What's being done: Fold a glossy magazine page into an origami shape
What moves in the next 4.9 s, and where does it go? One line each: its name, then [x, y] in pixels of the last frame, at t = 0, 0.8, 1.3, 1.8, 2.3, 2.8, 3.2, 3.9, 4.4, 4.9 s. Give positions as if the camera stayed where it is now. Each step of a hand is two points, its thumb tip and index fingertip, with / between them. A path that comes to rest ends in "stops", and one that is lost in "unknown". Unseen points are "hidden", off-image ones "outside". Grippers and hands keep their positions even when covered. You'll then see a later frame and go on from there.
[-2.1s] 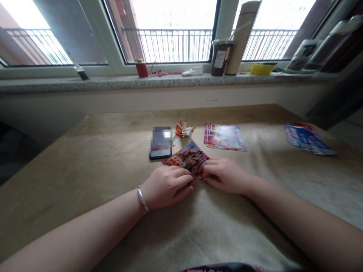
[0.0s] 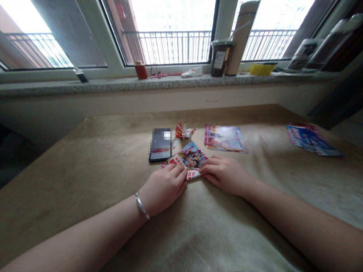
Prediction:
left hand: [186, 181]/[189, 174] [186, 181]/[185, 175] [186, 181]/[185, 177] [186, 181]/[189, 173] [189, 184]/[192, 172] [194, 196]/[197, 173] [194, 196]/[200, 176] [192, 197]/[198, 178] [192, 197]/[196, 183] [191, 196]/[196, 181]
right hand: [204, 175]/[201, 175] [204, 174]/[198, 174] [206, 174]/[207, 176] [210, 174]/[208, 177] [210, 174]/[207, 177] [210, 173]/[208, 177] [206, 177]/[201, 179] [204, 179]/[200, 181] [209, 178]/[207, 179] [213, 176]/[209, 179]

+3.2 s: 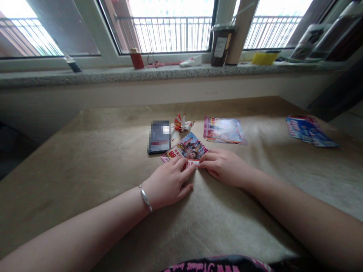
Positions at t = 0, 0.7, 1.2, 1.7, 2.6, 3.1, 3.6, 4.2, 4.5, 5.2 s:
left hand: [193, 185]/[198, 167] [191, 187]/[197, 169] [191, 186]/[195, 173] [190, 186]/[195, 172] [191, 186]/[195, 172] [191, 186]/[195, 172] [191, 186]/[195, 173] [191, 185]/[196, 171] [192, 184]/[199, 169] [187, 176]/[194, 171]
right hand: [205, 167]/[200, 169] [203, 170]/[198, 171] [207, 168]/[205, 170] [211, 167]/[208, 170] [222, 163]/[220, 168] [226, 162]/[221, 166] [228, 161]/[225, 166] [205, 170]/[198, 173] stops

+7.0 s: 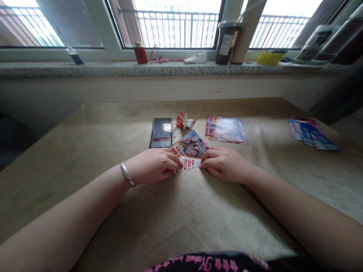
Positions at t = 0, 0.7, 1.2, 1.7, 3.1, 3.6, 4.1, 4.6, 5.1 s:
colorful folded magazine page: [192, 150] [192, 151] [193, 151] [193, 151] [201, 156] [202, 156] [203, 158] [201, 158] [195, 146]
left hand: [170, 170]/[174, 177] [174, 168]/[183, 168] [184, 168]/[191, 164] [186, 168]/[193, 164] [185, 175]/[198, 179] [188, 181]/[198, 176] [188, 182]/[198, 172] [187, 172]/[190, 166] [189, 178]/[196, 166]
right hand: [207, 166]/[201, 170] [217, 165]/[211, 170] [224, 162]/[220, 167] [213, 157]/[208, 160] [212, 149]/[206, 149] [213, 149]/[208, 138] [215, 147]/[211, 145] [214, 146]/[206, 144] [213, 150]/[205, 140]

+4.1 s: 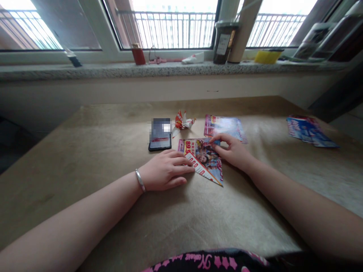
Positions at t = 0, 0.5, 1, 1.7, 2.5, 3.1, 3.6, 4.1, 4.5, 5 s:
colorful folded magazine page: [202, 157] [200, 157] [194, 146] [198, 151] [205, 151] stops
left hand: [187, 182]/[197, 172] [186, 172]/[189, 166] [188, 177]/[195, 166] [186, 172]/[191, 165] [187, 183]/[198, 167] [189, 193]/[201, 166] [190, 196]/[200, 167] [191, 195]/[199, 166] [191, 190]/[199, 165] [190, 190]/[200, 166]
right hand: [214, 146]/[210, 144] [212, 145]/[205, 144] [212, 149]/[204, 139] [212, 161]/[209, 163] [214, 155]/[211, 158] [214, 154]/[210, 156] [210, 154]/[211, 155] [212, 152]/[212, 153] [216, 151]/[218, 150] [203, 159]/[203, 159]

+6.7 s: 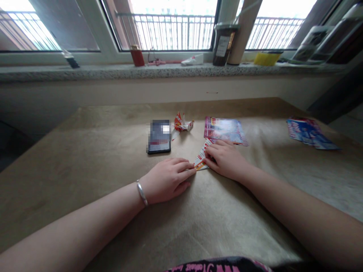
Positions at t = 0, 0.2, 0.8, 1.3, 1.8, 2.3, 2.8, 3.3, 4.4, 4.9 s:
left hand: [190, 183]/[199, 172] [189, 183]/[198, 170] [188, 181]/[199, 173] [190, 182]/[200, 172] [191, 182]/[199, 172] [193, 181]/[198, 174] [188, 178]/[190, 177] [188, 180]/[196, 173] [192, 184]/[198, 171] [191, 184]/[200, 173]
right hand: [204, 160]/[209, 159] [201, 163]/[206, 162] [201, 165]/[204, 165] [200, 165]/[204, 163] [201, 163]/[204, 163] [202, 163]/[204, 163] [201, 163]/[204, 163] [202, 163]/[204, 163] [201, 169]/[200, 172] [210, 167]/[210, 171]

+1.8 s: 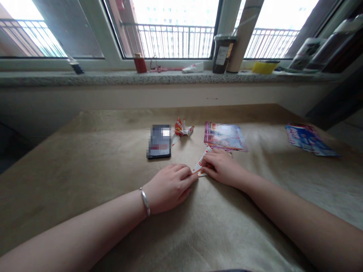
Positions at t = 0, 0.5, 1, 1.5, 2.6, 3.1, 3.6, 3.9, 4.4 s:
left hand: [191, 189]/[199, 178] [193, 187]/[199, 180] [189, 184]/[190, 183] [189, 186]/[196, 179] [192, 190]/[199, 177] [192, 191]/[200, 179] [186, 182]/[191, 178] [186, 182]/[190, 178] [183, 178]/[185, 180]
right hand: [201, 169]/[204, 169] [202, 169]/[204, 168] [201, 169]/[205, 168] [202, 169]/[205, 168] [202, 175]/[200, 178] [210, 172]/[211, 177] [205, 172]/[205, 175] [210, 171]/[210, 175] [216, 171]/[216, 177]

